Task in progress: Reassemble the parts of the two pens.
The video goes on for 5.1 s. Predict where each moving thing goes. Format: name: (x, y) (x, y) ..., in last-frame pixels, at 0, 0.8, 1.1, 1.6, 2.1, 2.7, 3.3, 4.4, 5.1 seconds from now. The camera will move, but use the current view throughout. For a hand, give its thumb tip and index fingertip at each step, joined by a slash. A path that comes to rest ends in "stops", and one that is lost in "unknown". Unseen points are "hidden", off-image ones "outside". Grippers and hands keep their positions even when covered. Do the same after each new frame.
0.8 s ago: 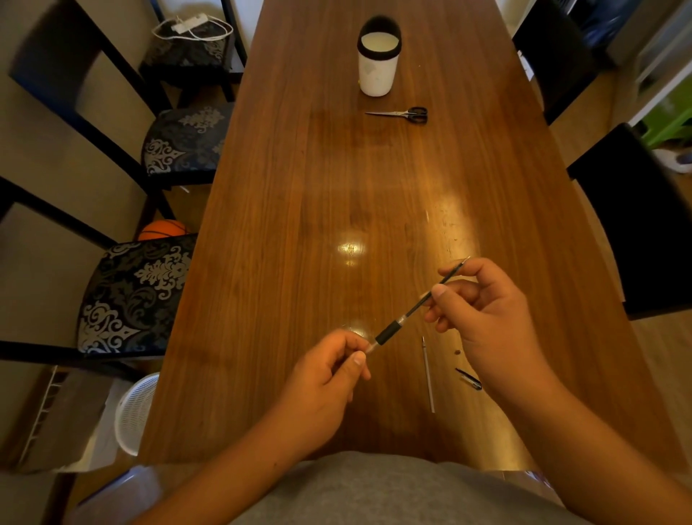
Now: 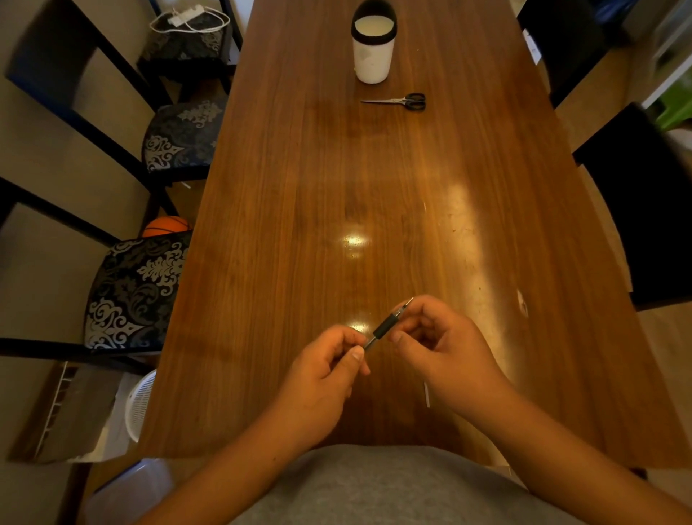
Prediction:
clear pen barrel with black grip: (378, 333) (368, 362) (371, 361) (393, 345) (394, 346) (387, 341) (364, 345) (343, 345) (349, 339)
black ink refill: (403, 308) (386, 342) (389, 341) (418, 322) (420, 324) hidden hidden hidden hidden
small silver pen tip cone: hidden hidden hidden (439, 312) (438, 315) (420, 311) (393, 315) (374, 317) (382, 315)
left hand: (360, 351)/(373, 348) (354, 376)/(365, 373) (356, 375)/(367, 371) (375, 361)/(384, 357) (373, 364)/(385, 358) (369, 357)/(382, 353) (345, 362)/(362, 361) (322, 357)/(336, 355) (332, 355)/(334, 352)
right hand: (391, 333)/(387, 323) (450, 351)/(451, 347) (444, 347)/(446, 348) (432, 322)/(432, 312) (434, 324)/(428, 315) (409, 317)/(413, 324) (386, 326)/(379, 314) (360, 324)/(356, 321) (371, 317)/(366, 327)

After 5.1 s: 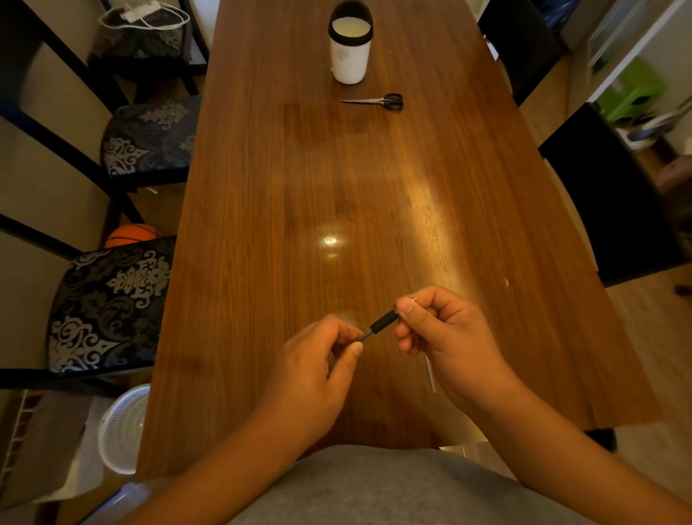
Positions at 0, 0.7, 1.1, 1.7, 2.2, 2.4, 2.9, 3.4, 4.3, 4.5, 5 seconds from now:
clear pen barrel with black grip: (377, 327) (376, 358) (377, 368) (393, 342) (387, 342) (390, 346) (390, 337) (387, 341) (384, 349) (376, 358) (380, 354)
small silver pen tip cone: (411, 301) (393, 339) (393, 347) (416, 319) hidden hidden hidden hidden hidden hidden hidden
pen cap with black clip: hidden (479, 356) (478, 359) (465, 315) (440, 319) (434, 328) (430, 309) (427, 294) (400, 318) (391, 329) (397, 327)
left hand: (359, 345)/(362, 341) (365, 378)/(366, 374) (367, 387)/(368, 384) (377, 361)/(383, 355) (371, 361)/(376, 355) (371, 363)/(379, 355) (367, 353)/(385, 355) (381, 352)/(395, 355) (382, 366)/(381, 360) (378, 372)/(375, 369) (381, 362)/(376, 368)
right hand: (400, 303)/(396, 314) (471, 363)/(476, 353) (462, 361)/(466, 357) (452, 311)/(446, 304) (433, 312)/(419, 308) (419, 325)/(418, 320) (418, 312)/(405, 298) (417, 300)/(412, 275) (453, 345)/(460, 317) (468, 376)/(477, 336) (472, 379)/(480, 344)

